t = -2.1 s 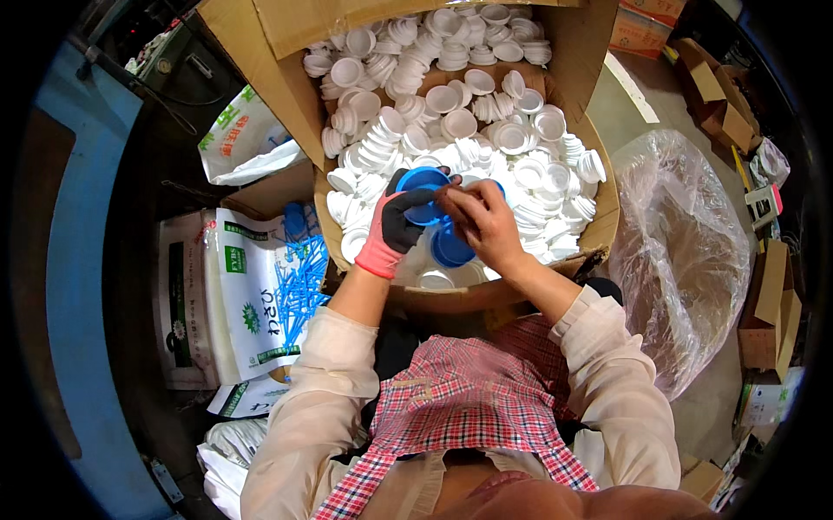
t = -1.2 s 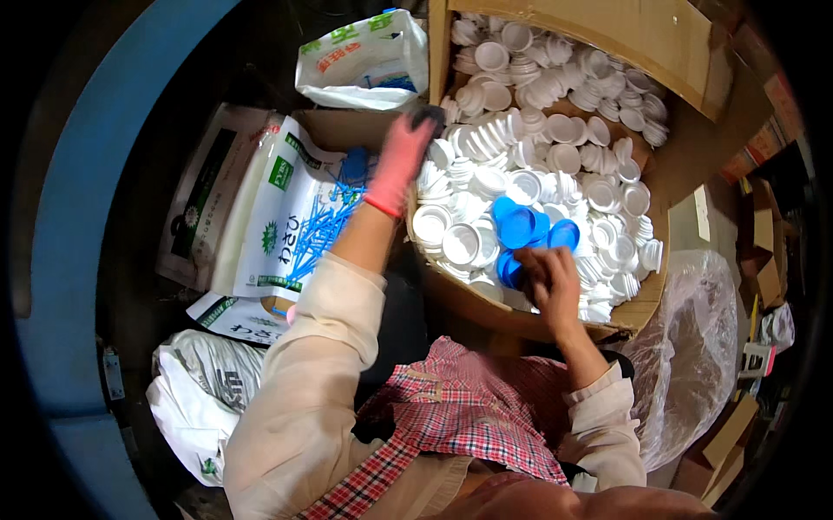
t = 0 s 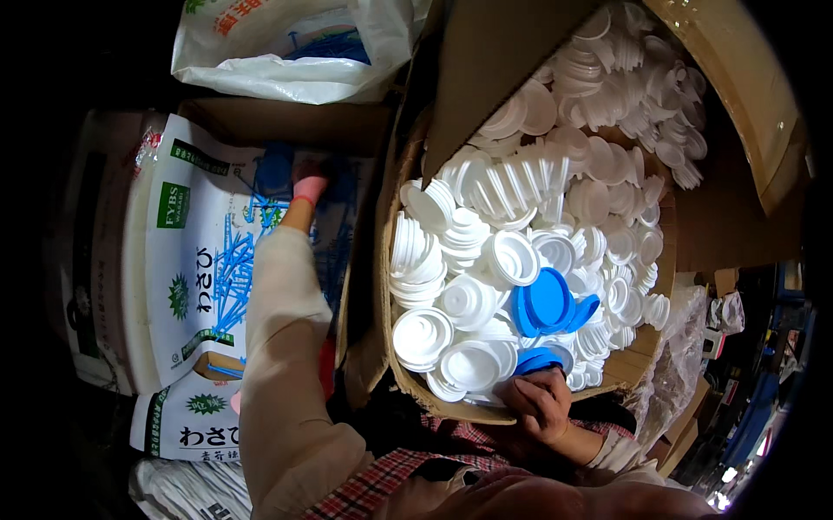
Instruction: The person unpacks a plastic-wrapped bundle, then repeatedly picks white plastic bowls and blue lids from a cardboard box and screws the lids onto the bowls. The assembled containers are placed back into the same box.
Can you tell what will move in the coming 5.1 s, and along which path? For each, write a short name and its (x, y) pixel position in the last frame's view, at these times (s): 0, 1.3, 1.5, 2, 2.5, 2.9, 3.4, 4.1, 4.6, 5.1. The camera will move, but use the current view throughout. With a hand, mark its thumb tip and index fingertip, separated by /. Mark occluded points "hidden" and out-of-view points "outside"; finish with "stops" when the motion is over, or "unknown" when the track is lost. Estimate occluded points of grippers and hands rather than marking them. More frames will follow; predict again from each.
brown cloth: (514, 394) (573, 411) (600, 380) (579, 388) (587, 395) (510, 382) (516, 392) (510, 382) (537, 398) (579, 402)
blue plastic lid: (332, 175) (531, 310) (547, 317) (582, 330) (566, 347) (544, 343) (544, 343) (544, 343) (544, 343) hidden
blue plastic lid: hidden hidden hidden hidden hidden (274, 180) (291, 161) (241, 217) (509, 322) (590, 338)
blue plastic lid: hidden hidden hidden hidden hidden hidden hidden (254, 195) (510, 279) (499, 254)
left hand: (332, 172)/(324, 164) (588, 340)/(584, 315) (528, 278)/(532, 225) (602, 313)/(617, 312) (584, 336)/(591, 302) (265, 160)/(258, 159) (287, 163)/(265, 145) (240, 224)/(220, 196) (496, 338)/(509, 294) (605, 319)/(614, 298)
right hand: (520, 409)/(520, 381) (605, 379)/(612, 374) (607, 372)/(615, 362) (572, 389)/(592, 385) (611, 373)/(627, 362) (516, 388)/(519, 372) (518, 404)/(520, 382) (512, 389)/(516, 372) (539, 392)/(552, 380) (574, 401)/(593, 397)

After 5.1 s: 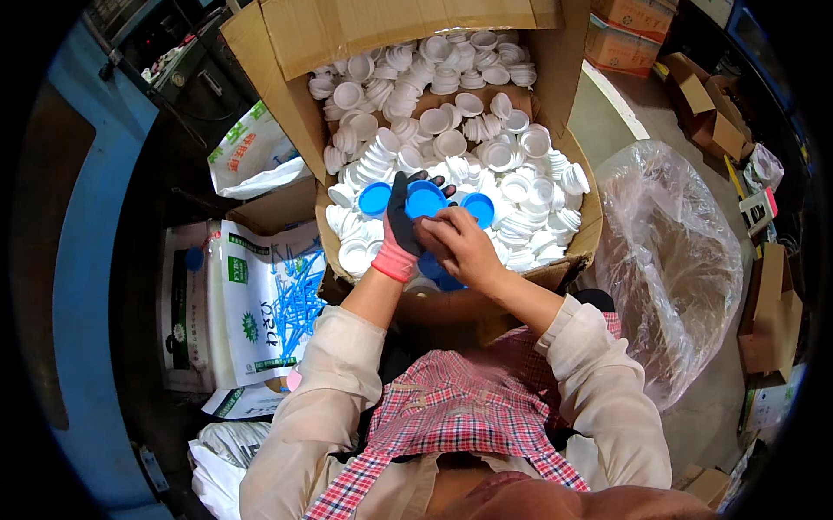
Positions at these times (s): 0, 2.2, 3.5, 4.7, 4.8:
brown cloth: (431, 238) (420, 219) (443, 208) (425, 274) (433, 278)
blue plastic lid: (424, 201) (394, 220) (432, 250) hidden hidden
blue plastic lid: (376, 199) (376, 199) (420, 204) hidden hidden
left hand: (406, 182)/(434, 175) (403, 214)/(410, 190) (434, 218)/(433, 195) (215, 248)/(207, 250) (199, 258)/(190, 262)
right hand: (436, 243)/(428, 225) (432, 236)/(424, 210) (448, 223)/(446, 206) (434, 275)/(423, 263) (439, 282)/(427, 267)

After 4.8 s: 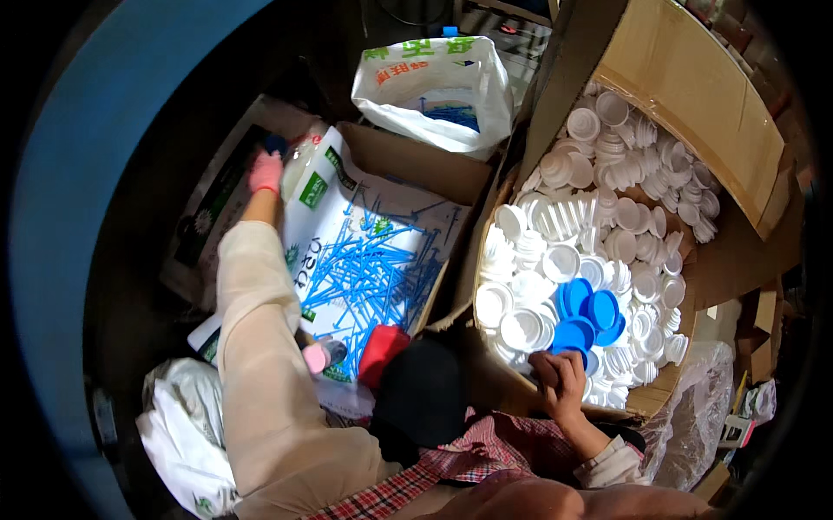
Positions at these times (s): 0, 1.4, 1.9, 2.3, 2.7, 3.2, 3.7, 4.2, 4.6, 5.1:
brown cloth: (543, 368) (673, 423) (693, 431) stops
blue plastic lid: (275, 144) hidden (622, 326) (628, 328) (642, 343) (662, 351) (640, 346) (659, 357) (659, 357) (646, 351)
white plastic bowl: hidden hidden hidden (652, 322) (650, 345) (663, 347) (650, 353) (642, 352) (643, 355) (630, 348)
left hand: (276, 151)/(261, 147) (623, 367)/(629, 356) (587, 252)/(618, 285) (595, 257)/(632, 290) (613, 277)/(644, 313) (637, 318)/(649, 310) (628, 355)/(640, 309) (637, 363)/(657, 323) (642, 371)/(660, 325) (628, 348)/(626, 330)
right hand: (546, 376)/(549, 359) (621, 372)/(639, 367) (634, 346)/(644, 325) (645, 338)/(642, 331) (654, 365)/(666, 329) (654, 370)/(680, 335) (635, 373)/(672, 347) (628, 372)/(667, 348) (626, 376)/(662, 349) (633, 366)/(647, 333)

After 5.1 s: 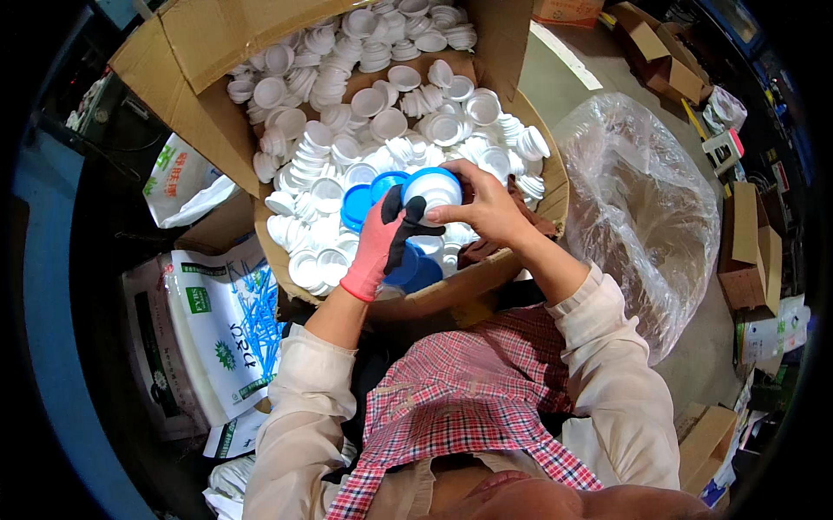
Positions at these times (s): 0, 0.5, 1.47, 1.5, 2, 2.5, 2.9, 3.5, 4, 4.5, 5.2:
blue plastic lid: (432, 191) (515, 180) hidden hidden hidden (514, 186) stops
white plastic bowl: (432, 199) (516, 182) hidden hidden hidden (519, 186) stops
blue plastic lid: (359, 207) (362, 201) (409, 182) (408, 182) (400, 184) (403, 186) (397, 192) (401, 195) (404, 196) (428, 189) (458, 174)
white plastic bowl: hidden hidden (448, 171) (445, 177) (486, 173) (434, 232) (428, 195) (413, 199) (413, 201) (430, 197) (488, 158)
left hand: (417, 203)/(418, 189) (381, 216)/(367, 200) (392, 170)/(403, 160) (392, 171)/(404, 160) (364, 175)/(396, 170) (382, 173)/(406, 160) (421, 202)/(406, 161) (418, 216)/(386, 173) (417, 219)/(391, 172) (419, 202)/(415, 181) (381, 199)/(364, 174)
right hand: (431, 215)/(437, 173) (507, 180)/(516, 160) (479, 165)/(462, 147) (473, 171)/(460, 149) (500, 195)/(479, 148) (462, 253)/(425, 228) (446, 225)/(435, 171) (419, 234)/(421, 174) (418, 236)/(424, 176) (436, 208)/(439, 173) (477, 159)/(481, 138)

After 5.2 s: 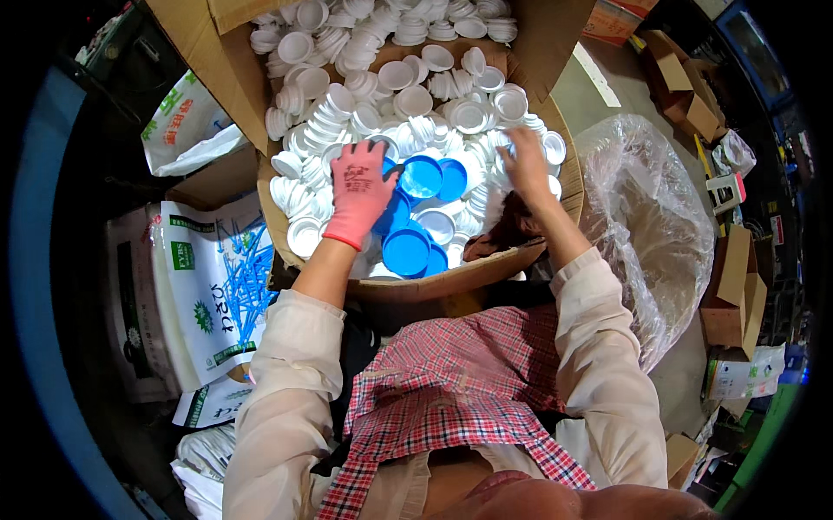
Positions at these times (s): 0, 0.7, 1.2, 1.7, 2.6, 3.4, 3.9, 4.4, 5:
blue plastic lid: (486, 165) (509, 158) (509, 158) (509, 158) (509, 158) (509, 158) (509, 158) (509, 158) hidden
blue plastic lid: (384, 173) (390, 153) (415, 165) (419, 164) (428, 170) (457, 167) (507, 159) stops
white plastic bowl: hidden (456, 176) (468, 178) (495, 162) (437, 176) (455, 172) (509, 163) stops
blue plastic lid: hidden hidden hidden hidden (373, 177) (373, 177) (378, 174) (397, 177) (415, 151)
white plastic bowl: hidden hidden hidden hidden hidden hidden (460, 176) (439, 153) (485, 162)
left hand: (395, 176)/(383, 147) (385, 150)/(399, 141) (366, 138)/(423, 128) (437, 193)/(433, 140) (446, 198)/(429, 143) (402, 166)/(407, 155) (410, 193)/(403, 165) (385, 160)/(385, 160) (373, 158)/(391, 137)
right hand: (498, 153)/(506, 132) (444, 182)/(452, 170) (487, 187)/(499, 174) (503, 193)/(505, 133) (446, 213)/(442, 167) (468, 175)/(474, 149) (461, 181)/(460, 168) (453, 161)/(463, 158) (505, 175)/(497, 134)

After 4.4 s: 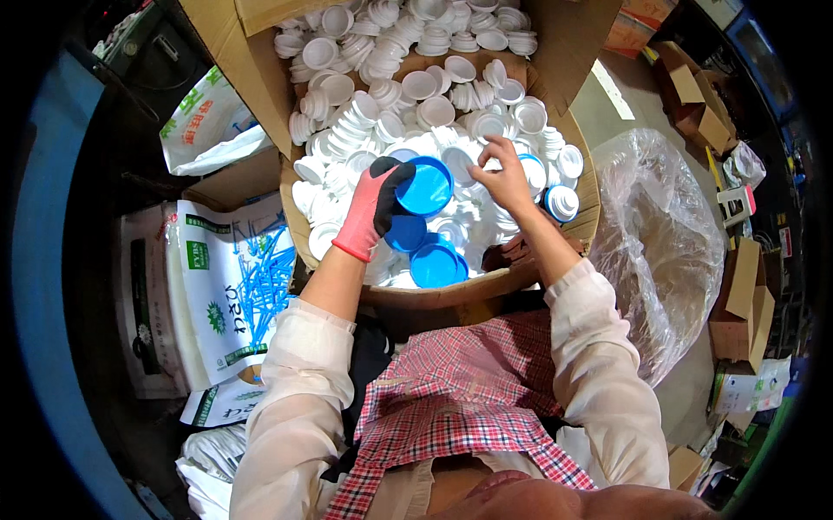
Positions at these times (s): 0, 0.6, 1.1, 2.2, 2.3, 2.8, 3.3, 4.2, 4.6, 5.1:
blue plastic lid: (423, 186) (447, 163) (438, 157) (449, 177) (453, 180) (488, 194) (519, 155) (530, 164) stops
white plastic bowl: (462, 164) (510, 174) (507, 177) (466, 180) (467, 182) (478, 202) (516, 159) hidden hidden hidden
blue plastic lid: hidden hidden hidden (400, 190) (400, 190) (400, 190) (408, 189) (433, 179) (432, 170) (447, 180)
white plastic bowl: hidden hidden hidden hidden hidden hidden hidden (483, 181) (514, 162) (488, 185)
left hand: (411, 169)/(410, 168) (401, 166)/(418, 146) (462, 188)/(437, 144) (470, 208)/(450, 147) (470, 200)/(456, 153) (458, 206)/(450, 178) (401, 195)/(382, 178) (413, 175)/(440, 158) (384, 146)/(440, 133) (470, 212)/(455, 153)
right hand: (475, 171)/(485, 169) (529, 187)/(521, 147) (528, 205)/(521, 150) (473, 210)/(461, 170) (475, 210)/(472, 160) (485, 196)/(485, 176) (516, 149)/(527, 135) (501, 175)/(509, 170) (537, 181)/(519, 139) (496, 223)/(495, 160)

